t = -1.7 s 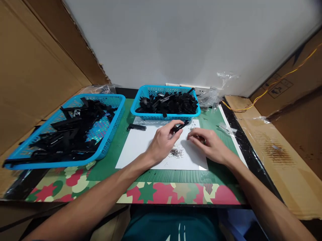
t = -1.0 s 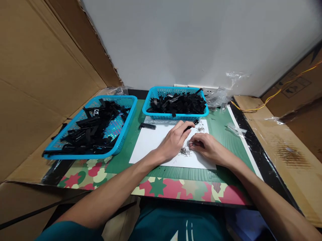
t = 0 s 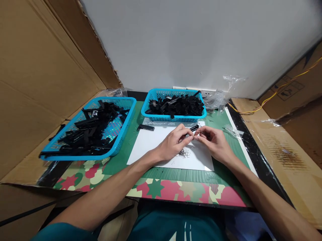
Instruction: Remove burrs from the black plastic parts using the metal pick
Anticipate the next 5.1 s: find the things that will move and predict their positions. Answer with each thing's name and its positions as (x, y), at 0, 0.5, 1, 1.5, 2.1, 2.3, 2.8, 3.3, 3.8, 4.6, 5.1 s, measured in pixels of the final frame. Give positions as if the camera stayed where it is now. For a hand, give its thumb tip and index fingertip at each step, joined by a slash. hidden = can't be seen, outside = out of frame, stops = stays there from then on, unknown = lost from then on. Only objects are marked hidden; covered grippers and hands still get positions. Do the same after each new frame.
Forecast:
black plastic hinged part: (193, 129) (195, 130) (194, 129) (194, 131) (193, 129) (193, 128) (195, 131) (197, 136) (193, 137) (189, 140) (188, 140)
left hand: (193, 138)/(194, 140) (193, 139)/(194, 141) (194, 138)/(194, 140) (193, 145)/(196, 141) (191, 138)/(195, 128) (190, 138)/(190, 128) (189, 139)/(191, 134) (192, 136)/(191, 137) (192, 141)/(193, 136) (193, 143)/(193, 140) (192, 142)/(192, 139)
right hand: (193, 137)/(195, 137) (197, 133)/(198, 136) (195, 137)/(195, 139) (195, 137)/(195, 139) (200, 139)/(196, 142) (203, 138)/(198, 142) (200, 140)/(196, 143) (197, 140)/(195, 140) (198, 138)/(195, 140) (195, 139)/(193, 141) (196, 139)/(193, 144)

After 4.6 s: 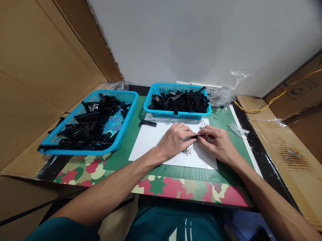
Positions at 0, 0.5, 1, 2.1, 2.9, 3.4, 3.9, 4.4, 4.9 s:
black plastic hinged part: (192, 137) (191, 137) (191, 136) (192, 137) (195, 135) (196, 127) (180, 106) (149, 86) hidden
thin metal pick: hidden hidden hidden (207, 124) (204, 126) (222, 115) (215, 123) (214, 125) (214, 130)
left hand: (196, 140)/(196, 137) (196, 139)/(196, 136) (196, 139)/(195, 136) (197, 139)/(195, 138) (196, 138)/(195, 139) (192, 132)/(193, 127) (183, 109)/(185, 104) (162, 88)/(159, 88) (85, 40)/(81, 52)
right hand: (199, 136)/(197, 138) (200, 137)/(196, 142) (201, 137)/(195, 139) (201, 127)/(201, 130) (200, 128)/(199, 135) (220, 116)/(215, 122) (214, 122)/(209, 124) (212, 125)/(207, 128) (211, 129)/(206, 130)

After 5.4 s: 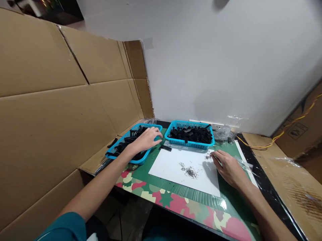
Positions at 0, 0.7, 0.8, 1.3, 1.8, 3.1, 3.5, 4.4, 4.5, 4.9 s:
black plastic hinged part: (167, 148) (166, 149) (166, 149) (190, 149) (204, 161) (200, 159) (199, 157) (202, 156) stops
thin metal pick: (216, 159) (208, 163) (208, 164) (210, 154) hidden hidden hidden (205, 170) (204, 170) hidden
left hand: (163, 142)/(163, 141) (164, 147)/(162, 148) (164, 148)/(161, 148) (191, 152)/(191, 152) (203, 158)/(204, 161) (201, 154)/(201, 159) (201, 155)/(200, 158) (197, 161)/(200, 152) (197, 160)/(200, 152) (197, 161)/(204, 154)
right hand: (213, 157)/(211, 160) (203, 167)/(204, 169) (204, 168)/(204, 170) (206, 157)/(209, 163) (204, 157)/(204, 159) (205, 159)/(201, 159) (202, 157)/(201, 158) (203, 163)/(204, 171) (203, 163)/(203, 170) (204, 162)/(200, 164)

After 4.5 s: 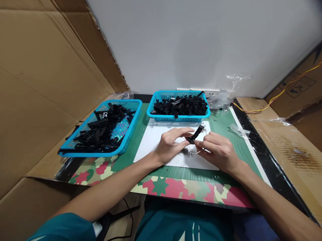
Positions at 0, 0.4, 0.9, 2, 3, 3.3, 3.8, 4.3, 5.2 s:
black plastic hinged part: (196, 135) (197, 134) (196, 138) (192, 139) (188, 124) (191, 126) (189, 128) (191, 128) (195, 131)
thin metal pick: (200, 151) hidden hidden (200, 128) (210, 129) (211, 129) (213, 128) (213, 128) hidden
left hand: (189, 140)/(194, 131) (190, 141)/(198, 133) (193, 141)/(195, 137) (194, 142)/(195, 142) (186, 131)/(189, 132) (189, 132)/(192, 133) (188, 134)/(192, 134) (188, 135)/(193, 135) (198, 139)/(195, 141)
right hand: (198, 144)/(198, 151) (199, 142)/(194, 144) (206, 130)/(202, 129) (194, 132)/(198, 138) (206, 132)/(207, 133) (206, 132)/(208, 132) (208, 131)/(207, 132) (208, 130)/(208, 133) (194, 141)/(195, 141)

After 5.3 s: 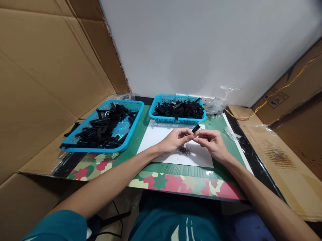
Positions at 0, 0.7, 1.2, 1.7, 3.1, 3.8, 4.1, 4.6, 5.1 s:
black plastic hinged part: (194, 130) (192, 130) (190, 137) (191, 140) stops
left hand: (198, 136)/(193, 141) (194, 136)/(191, 140) (192, 140)/(195, 137) (194, 143)/(197, 139) stops
right hand: (193, 138)/(194, 140) (193, 137)/(193, 140) (201, 136)/(201, 138) (200, 139)/(199, 142) (205, 132)/(201, 133) (197, 131)/(200, 135) stops

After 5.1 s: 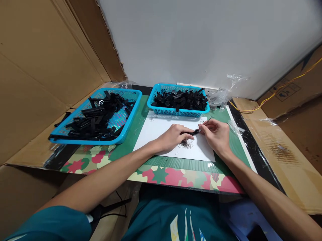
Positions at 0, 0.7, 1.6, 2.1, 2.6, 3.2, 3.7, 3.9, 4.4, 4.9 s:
black plastic hinged part: (193, 133) (191, 131) (192, 131) (191, 129) (191, 127) (190, 129) (188, 126) (190, 118) hidden hidden
thin metal pick: (207, 122) (204, 122) (207, 123) (215, 118) hidden hidden hidden hidden hidden hidden
left hand: (193, 137)/(197, 133) (190, 134)/(195, 131) (190, 135)/(196, 130) (191, 133)/(195, 127) (192, 133)/(194, 126) (193, 134)/(194, 128) (189, 126)/(194, 122) (182, 122)/(184, 108) (152, 118)/(160, 117) (128, 117)/(118, 119)
right hand: (200, 124)/(202, 128) (198, 122)/(199, 127) (199, 124)/(201, 128) (207, 117)/(209, 122) (201, 124)/(198, 128) (199, 128)/(196, 132) (197, 127)/(195, 127) (198, 119)/(198, 118) (198, 87)/(201, 90) (212, 97)/(210, 105)

